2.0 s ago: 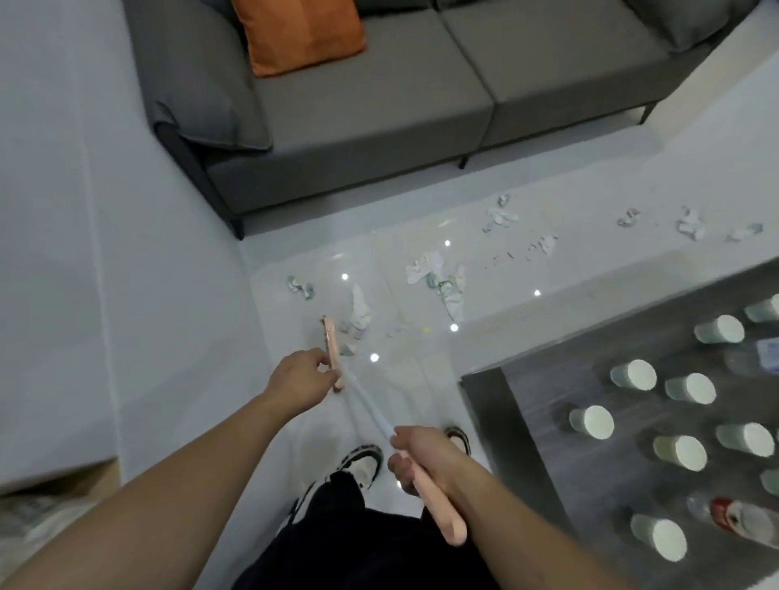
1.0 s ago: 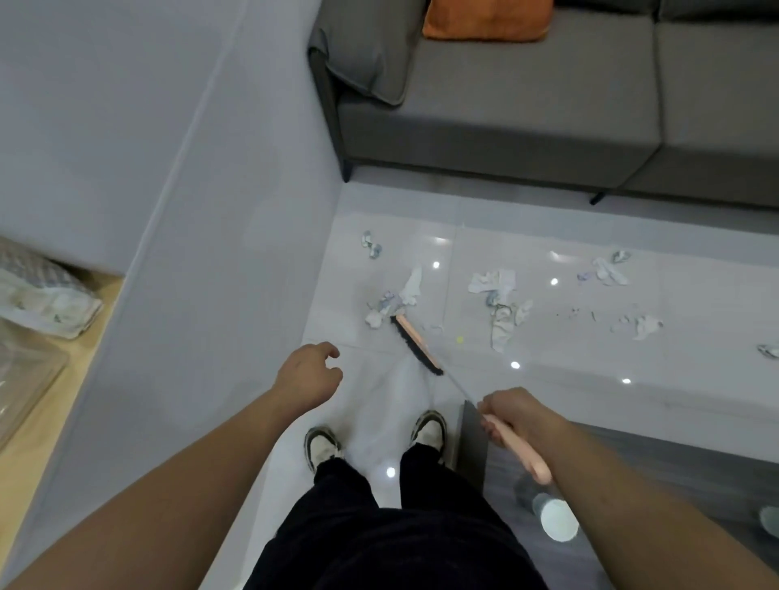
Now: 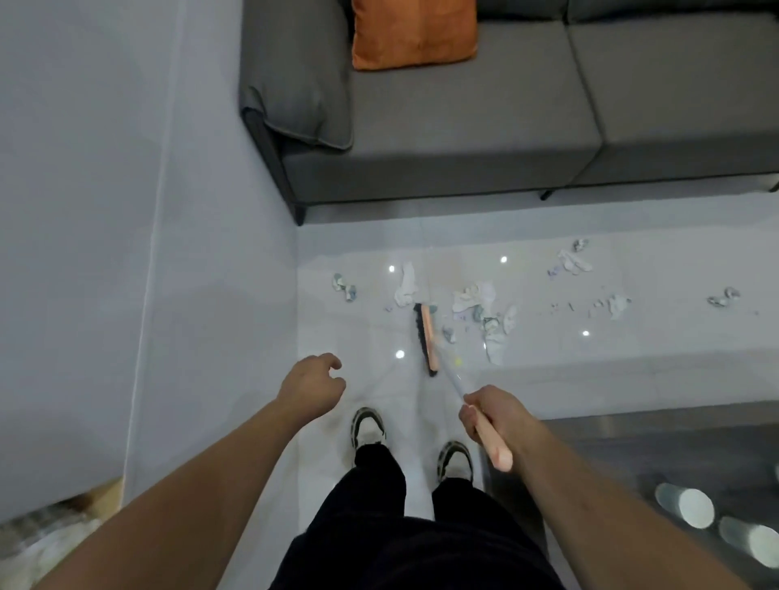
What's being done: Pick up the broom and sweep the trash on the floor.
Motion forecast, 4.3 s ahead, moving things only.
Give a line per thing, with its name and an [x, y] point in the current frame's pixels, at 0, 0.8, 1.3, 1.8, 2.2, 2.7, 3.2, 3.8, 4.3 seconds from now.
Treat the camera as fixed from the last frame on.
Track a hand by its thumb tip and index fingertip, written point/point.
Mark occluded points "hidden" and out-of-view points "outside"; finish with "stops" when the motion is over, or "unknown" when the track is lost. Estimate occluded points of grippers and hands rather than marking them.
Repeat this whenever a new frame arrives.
peach broom: [453, 377] [365, 285] [532, 267] [493, 203] [524, 182] [581, 210] [562, 217] [672, 170] [690, 118]
crumpled paper scraps: [480, 315] [486, 274] [515, 284] [527, 293] [527, 293] [527, 293] [527, 293] [601, 254] [635, 234]
left hand: [336, 376]/[337, 359] [300, 320]/[296, 308] [445, 232]/[446, 225] [446, 173]/[447, 169] [451, 113]/[453, 116] [538, 131]/[543, 139] [589, 118]/[593, 126] [637, 112]/[639, 122] [663, 104]/[663, 115]
right hand: [467, 406]/[471, 402] [376, 301]/[380, 299] [539, 298]/[535, 296] [500, 227]/[497, 229] [513, 206]/[517, 206] [543, 212]/[545, 213] [537, 204]/[554, 203] [645, 174]/[652, 171] [664, 125]/[667, 130]

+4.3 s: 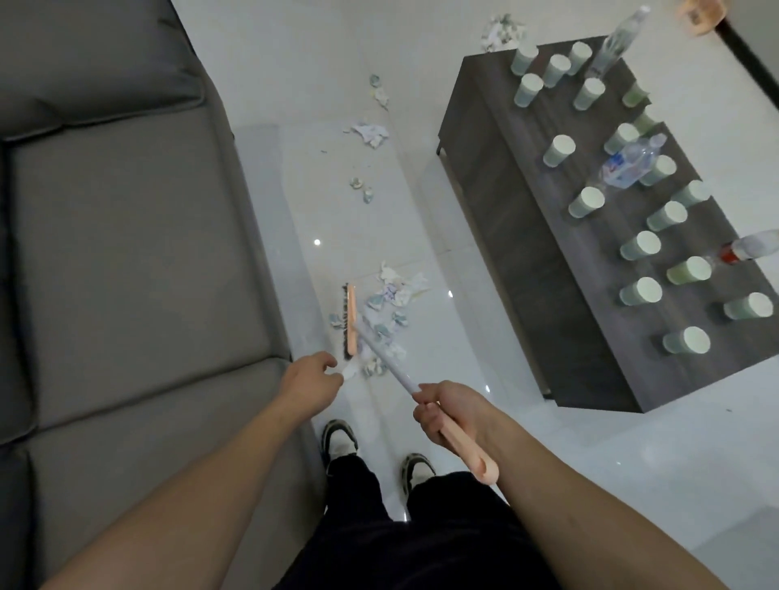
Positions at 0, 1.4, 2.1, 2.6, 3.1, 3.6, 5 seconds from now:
peach broom: [389, 364] [413, 205] [422, 232] [377, 157] [294, 178] [367, 125] [373, 33]
crumpled paper scraps: [386, 313] [393, 198] [367, 160] [355, 120] [340, 97] [376, 63] outside
left hand: [337, 375]/[333, 361] [337, 263]/[329, 257] [302, 196]/[304, 194] [270, 189]/[271, 186] [258, 169]/[256, 168] [291, 126]/[285, 126] [318, 10]/[321, 17]
right hand: [418, 402]/[417, 394] [436, 239]/[436, 230] [407, 243]/[404, 231] [376, 181]/[386, 177] [316, 185]/[317, 191] [384, 132]/[382, 134] [368, 44]/[371, 48]

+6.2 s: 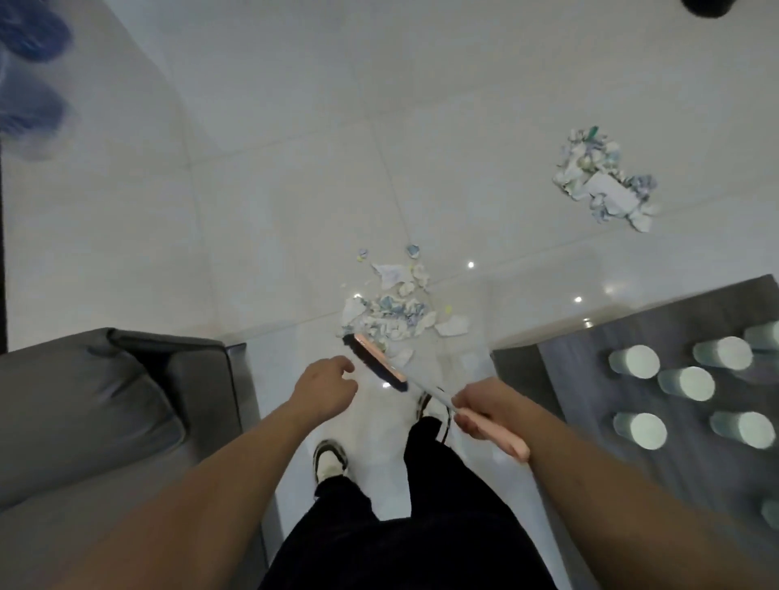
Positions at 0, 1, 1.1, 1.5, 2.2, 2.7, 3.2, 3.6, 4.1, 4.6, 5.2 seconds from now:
peach broom: [422, 388] [258, 339] [265, 336] [316, 273] [411, 190] [505, 114] [462, 129] [438, 177] [519, 98] [556, 43] [644, 3]
crumpled paper scraps: [394, 309] [358, 234] [358, 234] [345, 223] [415, 185] [549, 98] [559, 72] [559, 72] [587, 63] [616, 30] [655, 18]
left hand: [349, 381]/[352, 363] [224, 308]/[232, 298] [211, 305]/[220, 295] [217, 275]/[227, 264] [302, 176]/[307, 172] [374, 94]/[379, 94] [428, 44]/[439, 52] [438, 68]/[447, 77] [489, 29]/[496, 39] outside outside
right hand: [459, 406]/[457, 412] [287, 345]/[284, 352] [290, 346]/[289, 351] [329, 297]/[322, 300] [425, 203]/[425, 204] [501, 140]/[500, 136] [436, 143]/[433, 137] [422, 170]/[427, 165] [495, 103]/[497, 103] [535, 47]/[539, 45] [630, 10]/outside

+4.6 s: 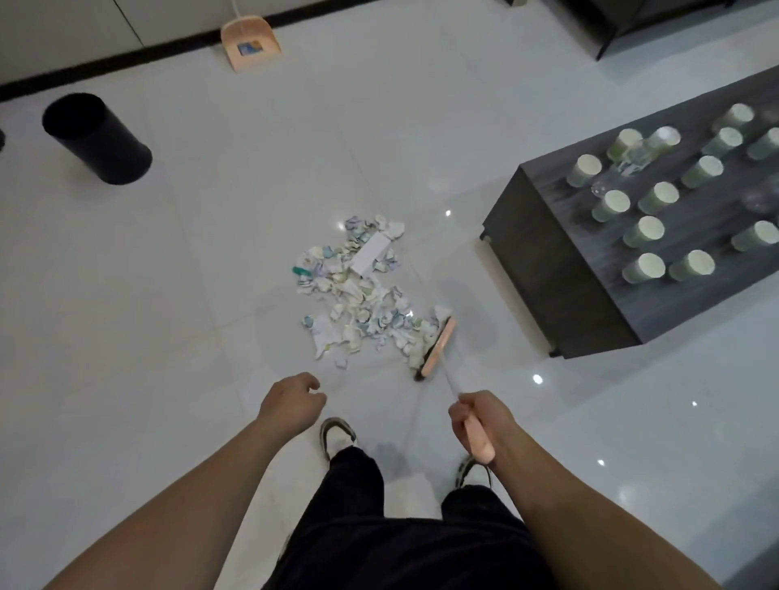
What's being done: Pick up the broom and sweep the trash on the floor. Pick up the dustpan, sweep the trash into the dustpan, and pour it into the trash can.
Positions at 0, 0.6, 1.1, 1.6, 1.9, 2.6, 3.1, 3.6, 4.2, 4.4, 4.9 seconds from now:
peach broom: [450, 380] [411, 290] [355, 165] [218, 84] [177, 12] outside outside outside outside outside [230, 28]
peach long-handled dustpan: [250, 41] [250, 41] [250, 41] [250, 41] [250, 41] [250, 41] [250, 41] [246, 40] [284, 62] [322, 103] [380, 172]
crumpled paper scraps: [364, 298] [349, 260] [357, 287] stops
left hand: [321, 393]/[317, 381] [304, 294]/[303, 286] [253, 205]/[249, 204] [140, 113]/[145, 115] [81, 39]/[86, 43] outside outside outside outside outside outside
right hand: [457, 403]/[466, 402] [415, 303]/[418, 300] [346, 186]/[346, 179] [214, 99]/[218, 99] [168, 23]/[176, 27] outside outside outside outside outside [224, 13]/[228, 30]

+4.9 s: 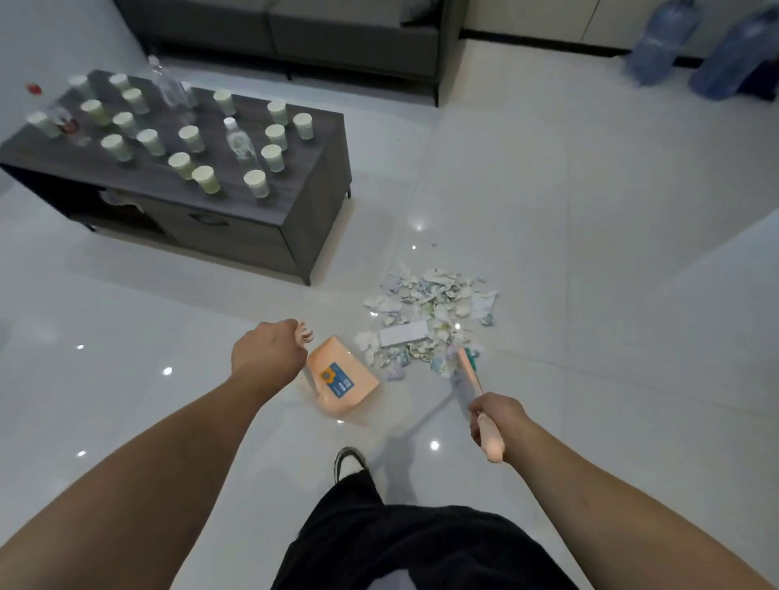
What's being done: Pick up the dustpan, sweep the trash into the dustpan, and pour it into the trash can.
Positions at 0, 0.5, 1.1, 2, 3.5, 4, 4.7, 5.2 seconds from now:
peach broom: [476, 392] [449, 360] [518, 302] [538, 248] [422, 309] [430, 313] [572, 410] [632, 583]
peach long-handled dustpan: [340, 378] [325, 378] [351, 354] [373, 340] [377, 343] [387, 323] [483, 340] [571, 426]
crumpled paper scraps: [426, 319] [426, 319] [426, 319] [463, 239] [396, 277] [387, 270] [514, 333] [627, 449]
flat white box: [404, 333] [404, 333] [404, 333] [404, 333] hidden [396, 287] [519, 368] [610, 490]
left hand: [289, 346]/[292, 346] [291, 279]/[285, 277] [370, 235]/[361, 234] [405, 211]/[393, 213] [355, 243]/[344, 249] [350, 246]/[338, 248] [473, 280]/[462, 275] [612, 371]/[601, 358]
right hand: [474, 413]/[473, 413] [450, 373]/[450, 375] [510, 308]/[511, 314] [532, 251]/[535, 260] [445, 330]/[445, 335] [449, 344]/[451, 351] [572, 455]/[566, 466] outside

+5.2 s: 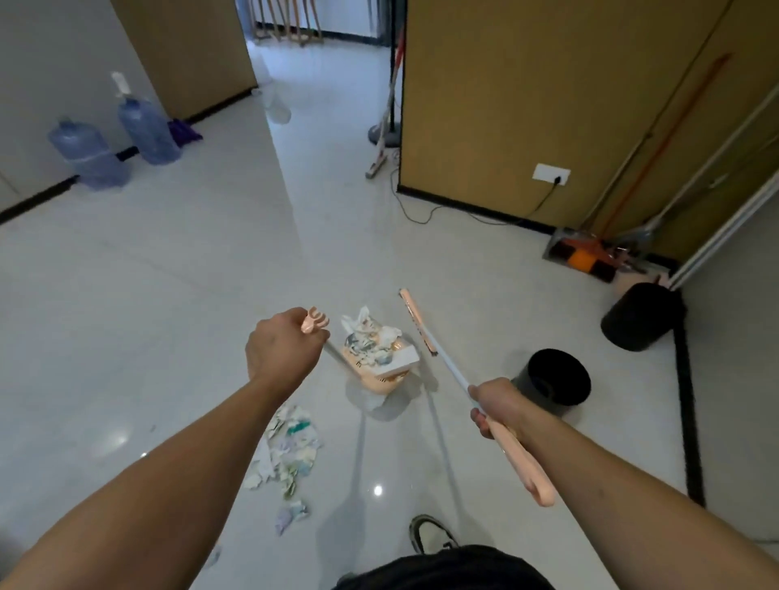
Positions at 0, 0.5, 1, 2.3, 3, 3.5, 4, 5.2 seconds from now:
peach broom: [454, 370] [591, 383] [689, 358] [654, 398] [649, 399] [656, 406] [662, 409] [666, 406]
peach long-handled dustpan: [376, 361] [527, 342] [636, 325] [599, 300] [590, 287] [605, 290] [612, 297] [625, 293]
crumpled paper scraps: [375, 341] [534, 320] [652, 313] [613, 298] [601, 289] [612, 298] [614, 308] [595, 332]
flat white box: [397, 361] [535, 355] [625, 348] [587, 327] [576, 315] [582, 321] [584, 329] hidden
left hand: [323, 327]/[313, 329] [479, 289]/[466, 287] [602, 277]/[596, 268] [589, 265]/[588, 257] [581, 262]/[580, 257] [583, 274]/[588, 274] [577, 276]/[586, 279] [565, 260]/[585, 264]
right hand: [473, 393]/[474, 402] [603, 420]/[595, 427] [701, 403]/[693, 407] [657, 439]/[643, 439] [654, 442]/[648, 444] [652, 445]/[643, 444] [654, 447]/[646, 447] [653, 439]/[643, 438]

